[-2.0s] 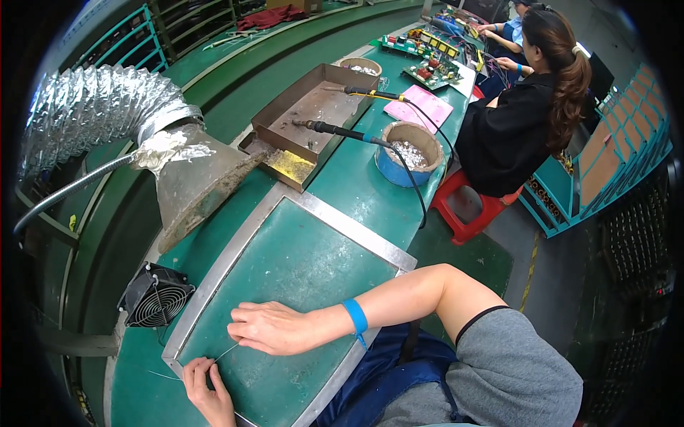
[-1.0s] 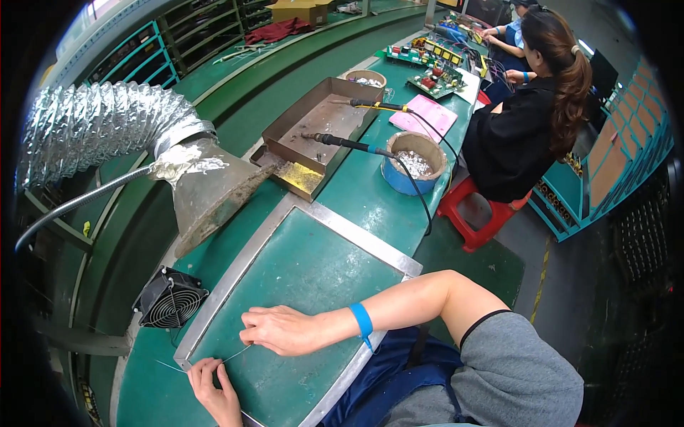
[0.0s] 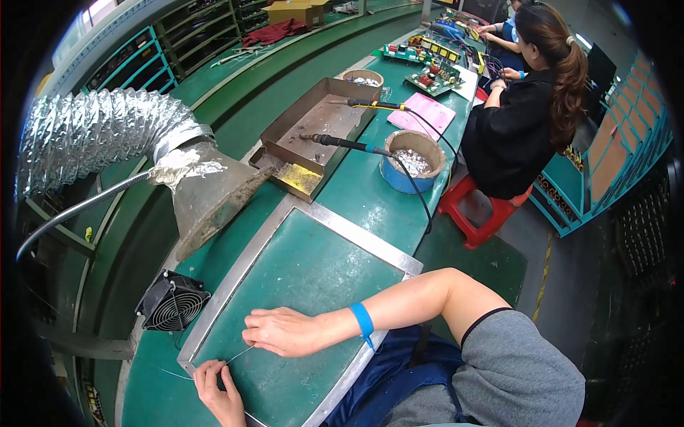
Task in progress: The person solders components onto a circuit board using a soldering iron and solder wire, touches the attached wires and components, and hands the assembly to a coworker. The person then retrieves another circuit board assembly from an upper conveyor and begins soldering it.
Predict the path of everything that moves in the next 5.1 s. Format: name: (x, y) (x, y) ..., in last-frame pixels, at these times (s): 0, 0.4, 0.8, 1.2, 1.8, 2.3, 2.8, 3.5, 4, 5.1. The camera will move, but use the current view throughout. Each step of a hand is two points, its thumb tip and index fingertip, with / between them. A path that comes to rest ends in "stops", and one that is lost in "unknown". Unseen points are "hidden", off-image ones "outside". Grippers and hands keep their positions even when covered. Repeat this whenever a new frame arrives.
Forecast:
thin silver solder wire: (229, 361) (229, 360) (227, 357) (227, 358) (211, 370) (212, 373) (208, 377) (203, 358) (201, 361) (215, 352)
left hand: (225, 371)/(223, 368) (225, 370)/(223, 367) (224, 368)/(222, 365) (223, 367)/(222, 365) (198, 373)/(195, 371) (129, 402)/(132, 402) (123, 405)/(124, 401) unknown
right hand: (259, 345)/(260, 343) (259, 345)/(259, 341) (261, 336)/(254, 336) (260, 335)/(250, 333) (261, 332)/(250, 330) (264, 339)/(254, 335) (256, 343)/(252, 339) (235, 333)/(225, 328) (227, 335)/(223, 334) (268, 328)/(277, 325)

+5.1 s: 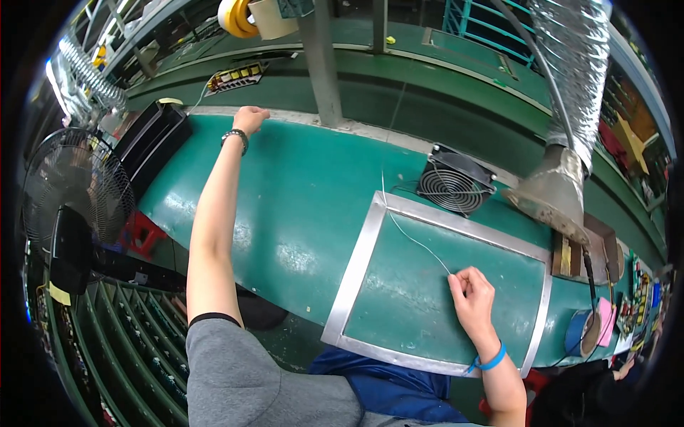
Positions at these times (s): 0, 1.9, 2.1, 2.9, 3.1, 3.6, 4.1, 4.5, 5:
thin silver solder wire: (398, 226) (394, 197) (395, 198) (396, 195) (398, 195) (396, 200) (394, 197) (398, 197) (389, 191)
green circuit board assembly with yellow transformers: (237, 78) (237, 78) (237, 78) (237, 78) (237, 78) (260, 75) (276, 76) (299, 81) (296, 79)
left hand: (267, 113)/(266, 117) (261, 109)/(250, 107) (261, 109)/(249, 107) (263, 107)/(252, 102) (266, 101)/(256, 86) (259, 83)/(260, 76) (275, 76)/(274, 78) (319, 78)/(321, 73) (285, 89)/(291, 87)
right hand: (453, 277)/(459, 284) (468, 278)/(473, 293) (467, 280)/(473, 294) (470, 281)/(475, 295) (468, 284)/(474, 297) (461, 295)/(468, 306) (456, 295)/(463, 304) (460, 296)/(466, 304) (453, 289)/(459, 299)

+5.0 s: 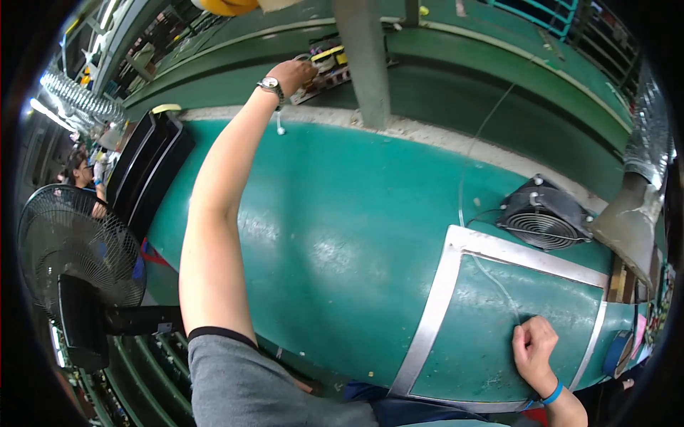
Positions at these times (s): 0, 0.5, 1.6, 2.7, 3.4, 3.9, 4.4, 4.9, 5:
thin silver solder wire: (462, 219) (459, 219) (466, 242) (490, 258) (490, 258) (490, 258) (490, 258) (490, 258) (490, 271)
green circuit board assembly with yellow transformers: (326, 66) (317, 88) (330, 280) (523, 390) (513, 368) stops
black and blue soldering iron: (637, 295) (637, 295) (637, 295) (637, 295) (637, 295) (643, 294) (623, 353) (611, 366) (608, 372)
left hand: (306, 77)/(313, 73) (290, 120)/(296, 99) (312, 296)/(295, 283) (542, 311)/(550, 325) (498, 298)/(520, 275) (491, 296)/(498, 287) (485, 293)/(497, 279) (488, 290)/(498, 280) (491, 296)/(497, 289)
right hand: (520, 328)/(525, 338) (519, 330)/(524, 341) (505, 338)/(514, 343) (532, 412)/(528, 404) (638, 328)/(627, 316) (644, 314)/(639, 311) (618, 383)/(621, 361) (607, 395)/(612, 371) (605, 396)/(610, 373)

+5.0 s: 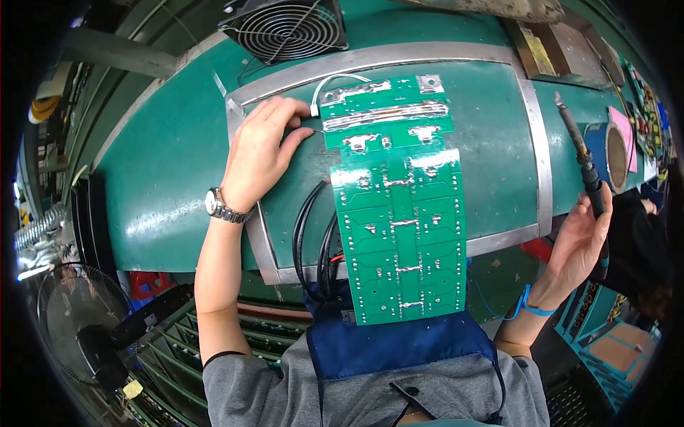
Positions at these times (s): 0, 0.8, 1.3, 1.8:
thin silver solder wire: (235, 109) (269, 159) (288, 159) (294, 158)
black and blue soldering iron: (590, 176) (568, 233) (558, 212) (554, 202)
left hand: (305, 130)/(302, 119) (399, 165)/(398, 159) (397, 178)/(397, 184) (401, 180)/(403, 181)
right hand: (610, 219)/(602, 183) (593, 245)/(579, 214) (573, 208)/(563, 192) (562, 198)/(555, 183)

